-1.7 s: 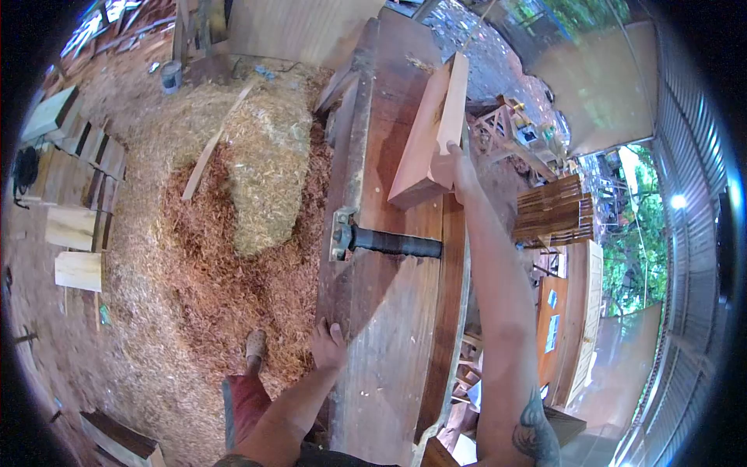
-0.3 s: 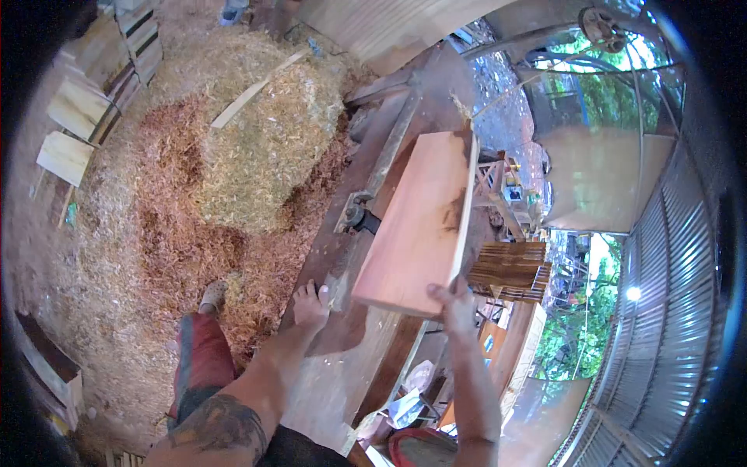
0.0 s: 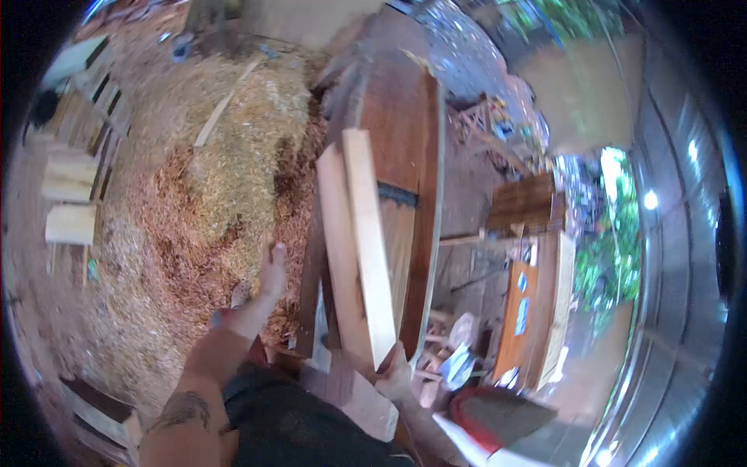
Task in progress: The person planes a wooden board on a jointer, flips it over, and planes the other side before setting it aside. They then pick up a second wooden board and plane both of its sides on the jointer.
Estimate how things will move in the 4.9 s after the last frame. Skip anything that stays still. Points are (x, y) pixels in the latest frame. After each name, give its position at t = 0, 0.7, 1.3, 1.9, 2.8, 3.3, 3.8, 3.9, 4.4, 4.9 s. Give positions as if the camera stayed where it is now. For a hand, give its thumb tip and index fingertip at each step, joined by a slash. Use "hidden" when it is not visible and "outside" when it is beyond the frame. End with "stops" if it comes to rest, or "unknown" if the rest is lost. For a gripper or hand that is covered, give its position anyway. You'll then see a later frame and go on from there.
pale pinkish thick wooden board: (356, 245) (373, 418) (358, 419) (378, 371) (396, 287) (396, 268) (406, 259) (406, 257) (404, 239) (405, 222)
left hand: (284, 245)/(275, 240) (373, 367)/(363, 345) (359, 375)/(351, 357) (406, 354)/(408, 328) (414, 257)/(424, 232) (418, 238)/(424, 214) (420, 227)/(426, 204) (421, 224)/(426, 201) (423, 207)/(425, 183) (424, 191)/(425, 167)
right hand: (372, 366)/(395, 341) outside outside (366, 434)/(354, 445) (374, 371)/(359, 382) (374, 358)/(364, 365) (383, 335)/(394, 317) (382, 332)/(392, 313) (377, 305)/(391, 288) (381, 284)/(396, 267)

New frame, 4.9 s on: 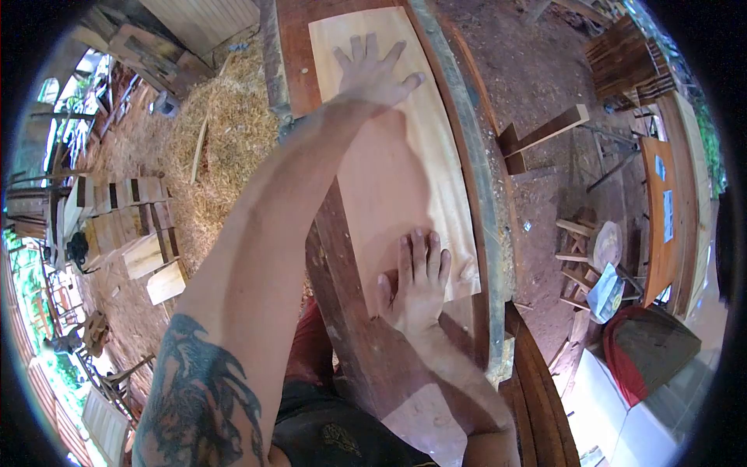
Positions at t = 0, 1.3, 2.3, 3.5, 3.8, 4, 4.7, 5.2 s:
pale pinkish thick wooden board: (397, 149) (370, 62) (331, 25) (252, 13) (267, 5) (249, 3) outside outside
left hand: (420, 78)/(399, 40) (385, 8)/outside (297, 251)/(308, 248) (303, 247)/(303, 241) (308, 246)/(307, 240) stops
right hand: (386, 278)/(408, 239) (354, 148)/(376, 117) (335, 76)/(351, 49) (221, 76)/(230, 42) (239, 58)/(243, 40) (230, 66)/(229, 32) (301, 21)/outside (289, 21)/(315, 17)

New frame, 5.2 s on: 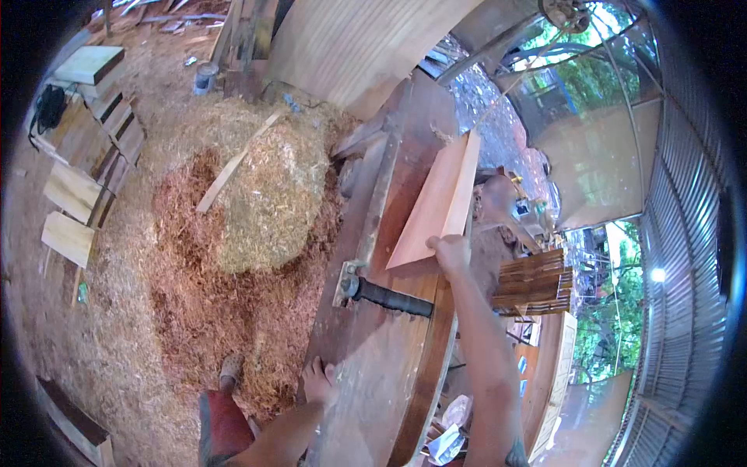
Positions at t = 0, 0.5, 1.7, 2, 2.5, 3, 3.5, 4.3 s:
pale pinkish thick wooden board: (439, 204) (381, 340) outside outside outside outside outside outside
left hand: (331, 367)/(317, 359) (303, 362)/(297, 360) outside/(326, 456) outside outside outside outside outside
right hand: (432, 241)/(441, 250) (374, 448)/(406, 430) outside outside outside outside outside outside

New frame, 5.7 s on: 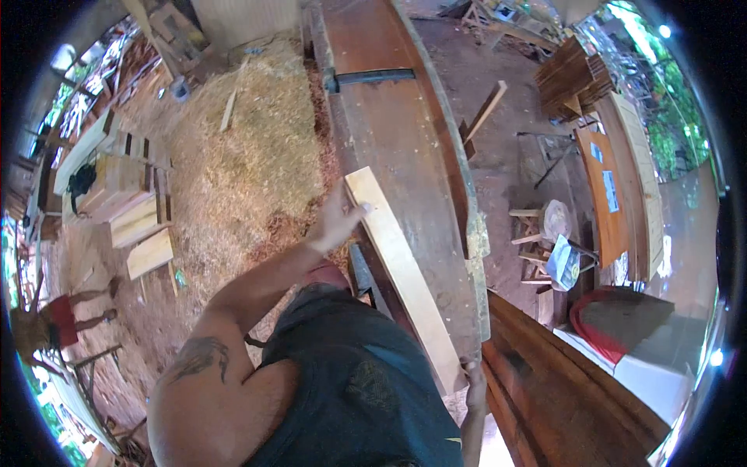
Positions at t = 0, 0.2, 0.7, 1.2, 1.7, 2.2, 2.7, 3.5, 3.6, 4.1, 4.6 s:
pale pinkish thick wooden board: (405, 280) (409, 282) (431, 324) (438, 315) (439, 254) (423, 194) (412, 133) (406, 100) (404, 97) (399, 86) (395, 72)
left hand: (370, 203)/(353, 180) (364, 177)/(357, 170) (425, 243)/(409, 233) (425, 257)/(420, 225) (457, 229)/(451, 197) (440, 165)/(433, 135) (423, 108)/(416, 84) (415, 81)/(408, 61) (413, 78)/(406, 58) (407, 65)/(401, 47) (400, 49)/(392, 34)
right hand: (469, 365)/(466, 358) (470, 369)/(455, 368) (442, 416)/(439, 417) (428, 392)/(424, 397) (449, 340)/(441, 353) (437, 293)/(434, 306) (430, 226)/(422, 235) (404, 172)/(414, 152) (396, 167)/(408, 146) (390, 142)/(402, 126) (379, 115)/(395, 100)

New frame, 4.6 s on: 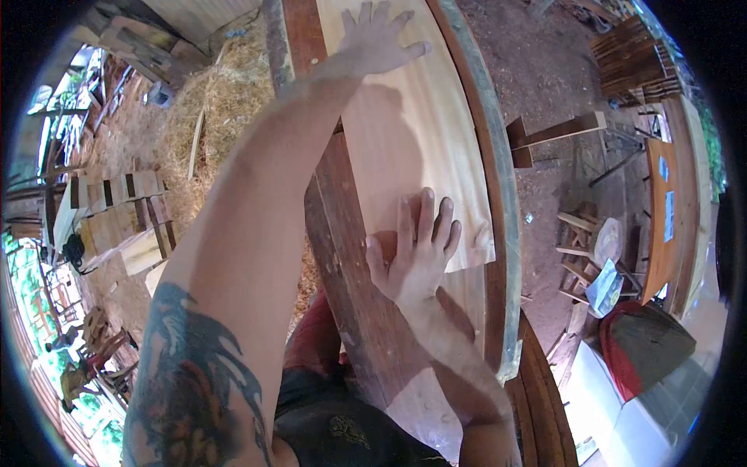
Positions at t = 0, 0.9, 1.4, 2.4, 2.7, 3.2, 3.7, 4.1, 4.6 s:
pale pinkish thick wooden board: (413, 117) (385, 50) (360, 25) outside outside outside outside outside (265, 206)
left hand: (423, 47)/(405, 11) (301, 22)/outside (313, 252)/(314, 242) (321, 251)/(313, 242) (323, 251)/(314, 241) (323, 251)/(314, 242) (323, 250)/(318, 243) (322, 250)/(317, 242) (278, 274)/(281, 263)
right hand: (376, 240)/(408, 200) (342, 118)/(371, 83) (336, 77)/(360, 45) (219, 70)/(245, 26) (251, 58)/(251, 32) (252, 29)/outside (260, 19)/outside (265, 29)/(311, 13) (373, 383)/(408, 369)

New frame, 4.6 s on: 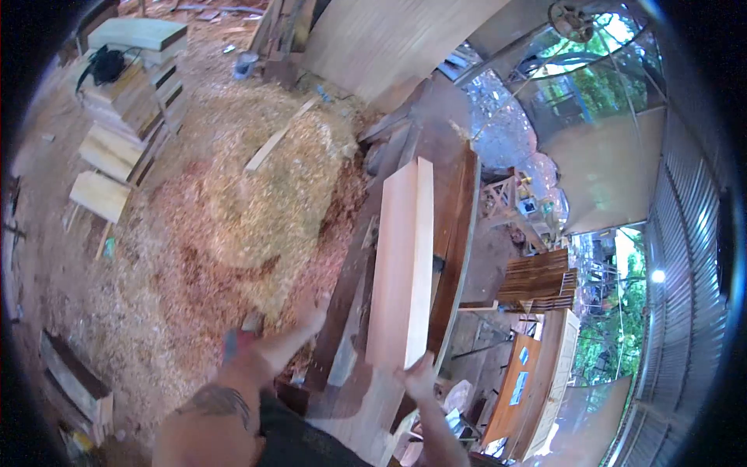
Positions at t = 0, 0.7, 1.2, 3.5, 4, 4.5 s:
pale pinkish thick wooden board: (403, 264) (350, 454) (349, 464) hidden (89, 189) (89, 189)
left hand: (325, 295)/(312, 289) (342, 440)/(335, 401) (286, 433)/(279, 416) unknown
right hand: (396, 369)/(418, 362) outside outside unknown

